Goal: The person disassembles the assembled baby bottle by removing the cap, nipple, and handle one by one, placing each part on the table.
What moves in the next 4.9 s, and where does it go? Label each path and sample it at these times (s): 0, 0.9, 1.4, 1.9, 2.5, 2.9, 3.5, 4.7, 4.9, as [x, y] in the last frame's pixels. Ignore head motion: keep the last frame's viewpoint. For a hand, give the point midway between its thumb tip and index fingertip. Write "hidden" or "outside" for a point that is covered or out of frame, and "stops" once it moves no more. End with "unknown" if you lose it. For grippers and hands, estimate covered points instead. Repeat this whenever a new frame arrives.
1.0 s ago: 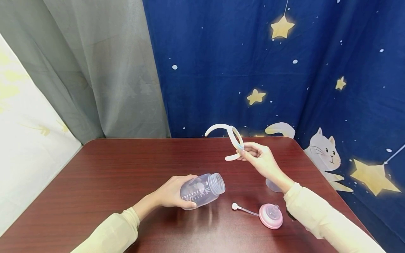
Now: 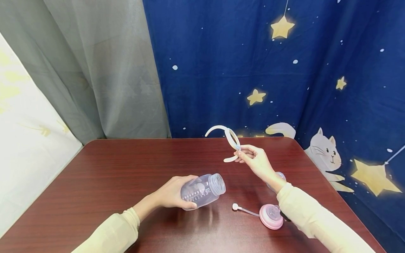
white bottle handle ring: [230, 138] [225, 138] [222, 140] [216, 141] [215, 142] [213, 145] [212, 151] [214, 163] [215, 164]
pink nipple collar with straw: [271, 216] [271, 216] [271, 216] [270, 214] [269, 210] [267, 208] stops
right hand: [233, 151] [229, 151] [226, 153] [221, 153] [219, 152] [217, 155] [217, 160] [220, 169] [220, 170]

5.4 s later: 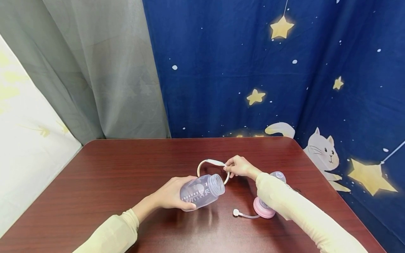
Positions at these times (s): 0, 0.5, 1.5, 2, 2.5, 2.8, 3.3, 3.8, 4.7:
right hand: [221, 170] [221, 170] [221, 170] [224, 164] [226, 157] [230, 150] [237, 146] [238, 148] [238, 155]

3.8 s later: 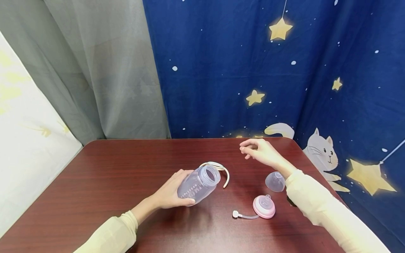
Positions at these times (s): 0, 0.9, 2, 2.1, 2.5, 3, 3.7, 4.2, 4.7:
clear baby bottle: [199, 186] [198, 187] [201, 191] stops
left hand: [192, 188] [193, 191] [196, 196] [196, 196] [196, 198] stops
right hand: [237, 148] [238, 155] [237, 167] [237, 168] [237, 170] stops

